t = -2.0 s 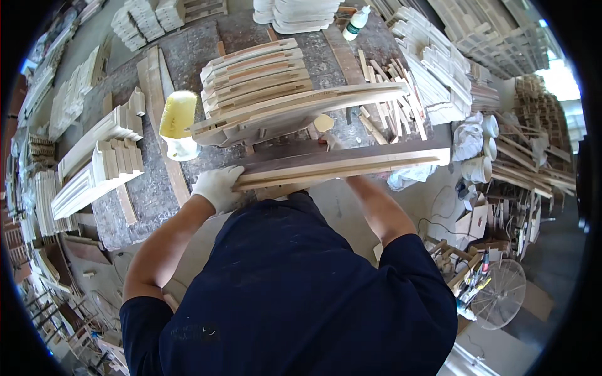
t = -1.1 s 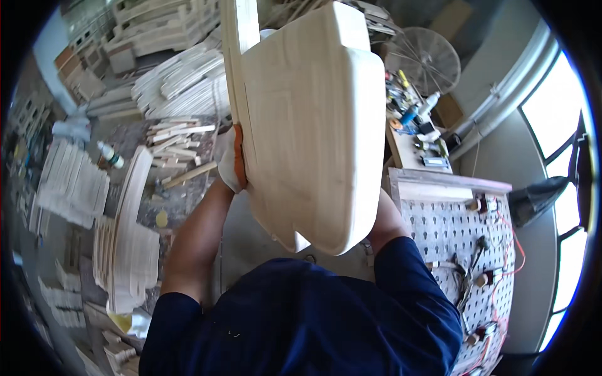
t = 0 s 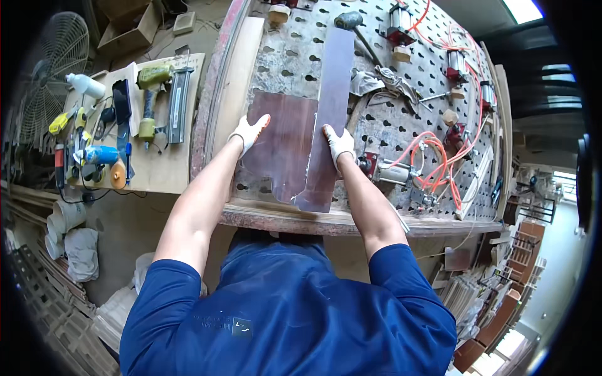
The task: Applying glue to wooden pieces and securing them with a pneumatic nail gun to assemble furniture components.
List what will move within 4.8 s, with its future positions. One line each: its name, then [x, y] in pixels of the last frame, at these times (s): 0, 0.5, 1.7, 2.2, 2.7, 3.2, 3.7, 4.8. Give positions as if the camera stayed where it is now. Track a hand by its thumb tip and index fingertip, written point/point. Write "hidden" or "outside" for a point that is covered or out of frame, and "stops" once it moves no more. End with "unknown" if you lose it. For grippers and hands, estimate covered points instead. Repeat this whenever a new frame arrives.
cream and dark brown wooden panel assembly: [299, 143] [289, 143] [288, 147] [285, 147] [287, 149] [290, 146] [279, 142] [279, 142]
grey rag: [381, 85] [381, 85] [381, 85] [381, 85] [381, 85] [381, 85] [382, 73] [298, 169]
left hand: [260, 120]/[249, 122] [277, 119]/[271, 106] [259, 140]/[264, 113] [254, 149]/[257, 120] [255, 148]/[259, 118] [259, 154]/[259, 130] [199, 172]/[184, 161] [203, 161]/[188, 152]
right hand: [325, 129]/[332, 132] [312, 162]/[317, 157] [318, 173]/[321, 165] [433, 203]/[433, 205] [448, 201]/[448, 202] [375, 101]/[384, 94] [394, 76]/[396, 64] [288, 189]/[287, 185]

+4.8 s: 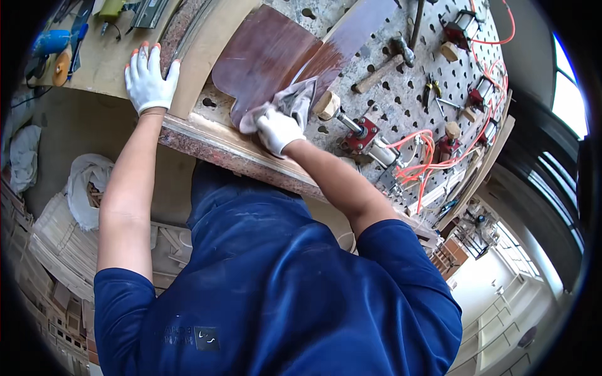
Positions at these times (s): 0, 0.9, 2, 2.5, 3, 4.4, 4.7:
grey rag: [287, 103] [292, 93] [278, 101] [299, 84] [328, 60] [408, 64] [408, 64]
wooden-handled hammer: [384, 69] [384, 69] [384, 69] [384, 69] [384, 69] [332, 179] [321, 164]
right hand: [266, 123]/[267, 118] [274, 108]/[271, 105] [241, 130]/[246, 123] [284, 83]/[291, 83] [348, 29]/[354, 31] [327, 170]/[324, 163] [318, 164]/[318, 154]

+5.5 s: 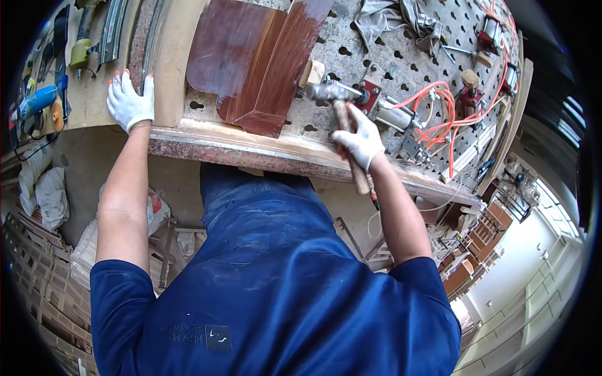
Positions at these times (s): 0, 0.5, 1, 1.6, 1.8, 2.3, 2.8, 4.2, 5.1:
wooden-handled hammer: [346, 130] [383, 59] stops
olive pneumatic nail gun with hose: [369, 156] [369, 156] [363, 148] [301, 58] [300, 55] [298, 81] [291, 107] [300, 100] [275, 134]
right hand: [341, 129]/[347, 105] [368, 120]/[378, 106] [350, 145]/[357, 133] [299, 58]/[301, 55] [298, 60]/[300, 59] [293, 85]/[294, 83] [286, 113]/[291, 104] [295, 111]/[299, 101] [281, 145]/[276, 114]

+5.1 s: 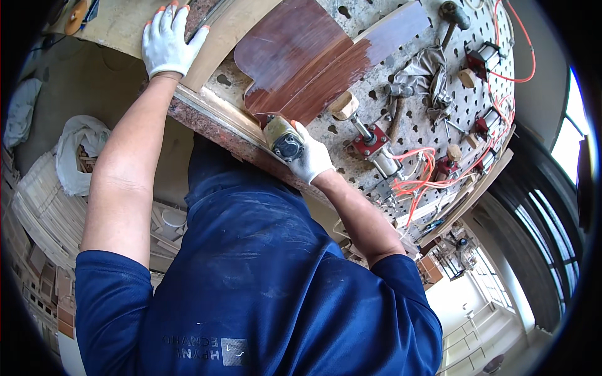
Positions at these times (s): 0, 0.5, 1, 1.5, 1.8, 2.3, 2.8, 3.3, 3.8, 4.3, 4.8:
cream and dark brown wooden panel assembly: [306, 61] [306, 61] [306, 61] [306, 61] [306, 61] [306, 61] [306, 61] [306, 61] [296, 61] [328, 63] [438, 94]
grey rag: [423, 77] [423, 77] [423, 77] [418, 74] [409, 59] [290, 87] [360, 47] [435, 103] [402, 97] [402, 97] [400, 92]
olive pneumatic nail gun with hose: [284, 141] [287, 144] [351, 180] [356, 186] stops
left hand: [203, 25]/[186, 6] [203, 25]/[186, 7] [181, 31]/[165, 13] [176, 161]/[158, 147] [172, 170]/[158, 158] [151, 153]/[149, 145] [137, 136]/[139, 128] [246, 64]/[248, 48] [382, 36]/[367, 1] [403, 35]/outside unknown
right hand: [288, 154]/[294, 124] [295, 158]/[303, 128] [355, 183]/[364, 169] [426, 77]/[431, 81] [410, 69]/[413, 60] [259, 117]/[263, 115] [346, 47]/[347, 43] [479, 126]/[482, 121] [400, 200]/[400, 204] [417, 179]/[427, 181] [424, 99]/[425, 103]

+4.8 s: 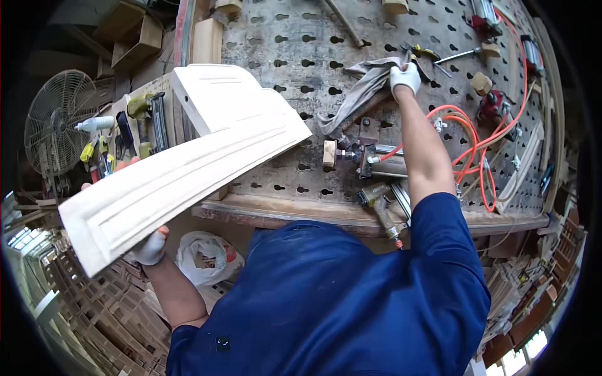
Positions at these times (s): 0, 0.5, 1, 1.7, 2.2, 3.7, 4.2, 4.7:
cream and dark brown wooden panel assembly: [214, 141] [213, 165] [248, 151] [261, 163] [250, 166] [401, 305] [410, 302] [410, 300]
grey rag: [369, 85] [317, 55] [221, 174] [286, 71] [322, 59] stops
left hand: [154, 225]/[102, 172] [132, 265]/[123, 237] [186, 246]/[182, 242] [191, 250]/[193, 250] [191, 249]/[193, 248] [442, 283]/[441, 274] [465, 294]/[467, 286] [460, 294]/[466, 288]
right hand: [396, 67]/[404, 68] [317, 64]/[311, 52] [226, 196]/[230, 187] [291, 76]/[301, 69] [276, 156]/[282, 157] [390, 323]/[392, 314] [407, 316]/[408, 308] [402, 318]/[401, 314]

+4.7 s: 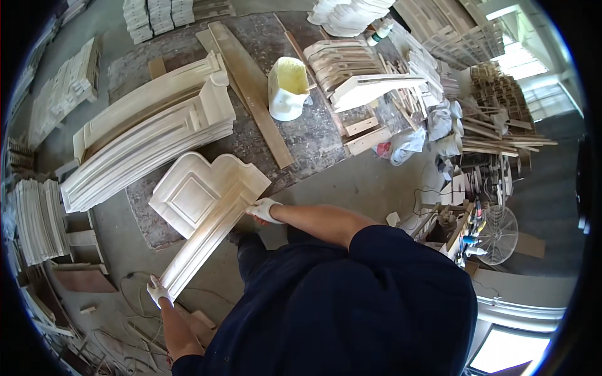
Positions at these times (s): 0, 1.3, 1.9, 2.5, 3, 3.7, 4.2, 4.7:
cream and reddish wood-grain panel assembly: [367, 90] [356, 95] [377, 87] [429, 71] [485, 141] [477, 261] [446, 296] [433, 298]
left hand: [152, 273]/[146, 279] [263, 179]/[243, 183] [375, 90]/[370, 81] [374, 79]/[362, 64] [433, 108]/[428, 107] [495, 225]/[486, 240] [432, 285]/[429, 281] [426, 286]/[427, 280]
right hand: [244, 212]/[252, 218] [367, 101]/[367, 95] [363, 105]/[362, 102] [415, 108]/[415, 85] [490, 169]/[482, 154] [460, 275]/[454, 265] [425, 310]/[418, 307] [406, 303]/[399, 303]

